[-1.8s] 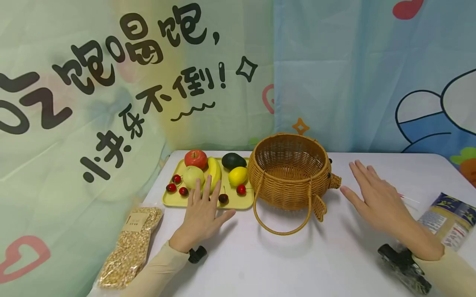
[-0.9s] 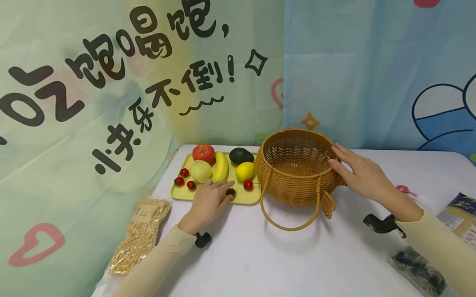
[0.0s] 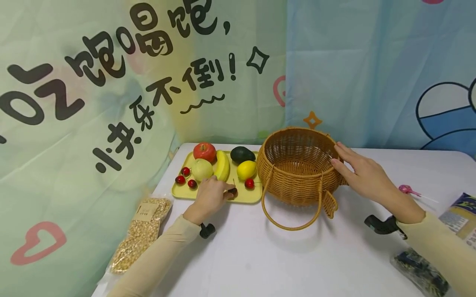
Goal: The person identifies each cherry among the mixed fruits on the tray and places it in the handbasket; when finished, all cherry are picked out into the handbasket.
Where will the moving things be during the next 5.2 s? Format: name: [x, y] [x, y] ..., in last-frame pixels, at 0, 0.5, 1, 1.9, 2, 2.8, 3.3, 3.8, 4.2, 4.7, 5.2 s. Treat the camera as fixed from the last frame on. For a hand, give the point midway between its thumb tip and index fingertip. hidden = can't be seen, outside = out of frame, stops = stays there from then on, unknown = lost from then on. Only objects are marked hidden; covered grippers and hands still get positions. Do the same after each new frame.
dark red cherry: [233, 192] [230, 184] [239, 153] [313, 143] [316, 148] [315, 164] hidden hidden hidden hidden hidden
left hand: [241, 191] [237, 183] [250, 154] [317, 146] [319, 149] [318, 167] [317, 168] [324, 166] [330, 152] [277, 140] [203, 152]

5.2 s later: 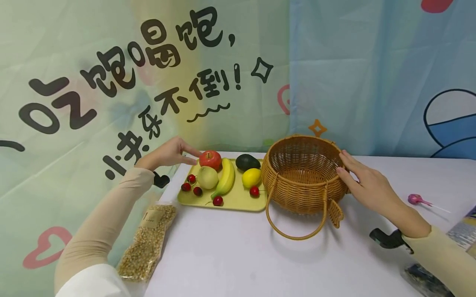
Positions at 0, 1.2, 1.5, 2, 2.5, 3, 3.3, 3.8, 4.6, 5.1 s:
red cherry: [191, 179] [192, 178] [193, 178] [191, 178] [187, 161] [212, 140] [253, 140] [308, 149] [312, 158] hidden
left hand: [208, 159] [201, 177] [201, 178] [200, 177] [196, 162] [221, 142] [260, 141] [313, 152] [316, 160] [314, 170]

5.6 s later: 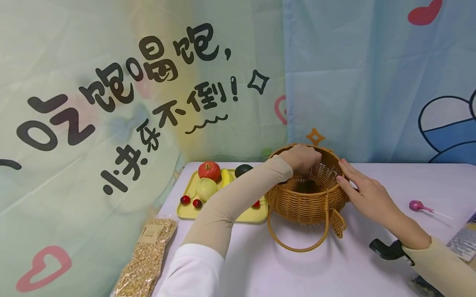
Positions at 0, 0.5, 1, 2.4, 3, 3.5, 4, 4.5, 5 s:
left hand: [314, 177] [317, 177] [319, 166] [191, 191] [193, 197] [195, 197] [196, 200] [196, 199] [189, 195]

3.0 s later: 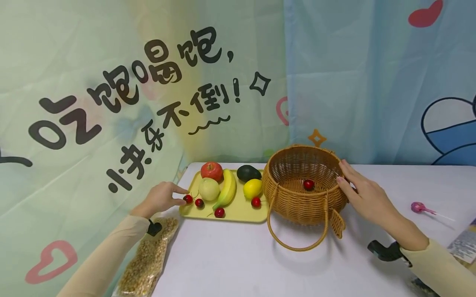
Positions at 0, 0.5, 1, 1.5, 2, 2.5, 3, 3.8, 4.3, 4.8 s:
red cherry: [188, 199] [188, 199] [191, 199] [191, 199] [183, 193] [178, 178] [210, 152] [297, 160] [316, 179] hidden
left hand: [196, 196] [197, 197] [199, 199] [198, 199] [191, 195] [186, 180] [217, 155] [297, 162] [317, 181] [324, 186]

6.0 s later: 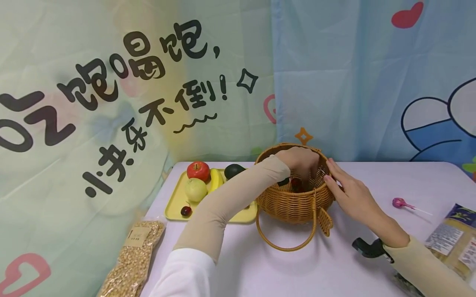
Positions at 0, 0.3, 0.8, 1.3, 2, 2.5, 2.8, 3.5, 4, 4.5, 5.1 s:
red cherry: [244, 202] [244, 202] [244, 202] [244, 202] [244, 202] [245, 202] [245, 203] [244, 207] [235, 197] [260, 176] [289, 165]
left hand: [313, 183] [313, 175] [310, 164] [273, 160] [245, 190] [252, 203] [253, 203] [251, 206] [243, 199] [266, 178] [295, 166]

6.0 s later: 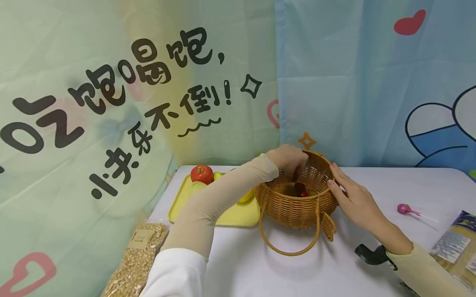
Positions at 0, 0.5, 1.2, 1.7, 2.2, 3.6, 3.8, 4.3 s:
left hand: [298, 179] [297, 186] [297, 187] [302, 182] [310, 176] [224, 198] [213, 206] [199, 214]

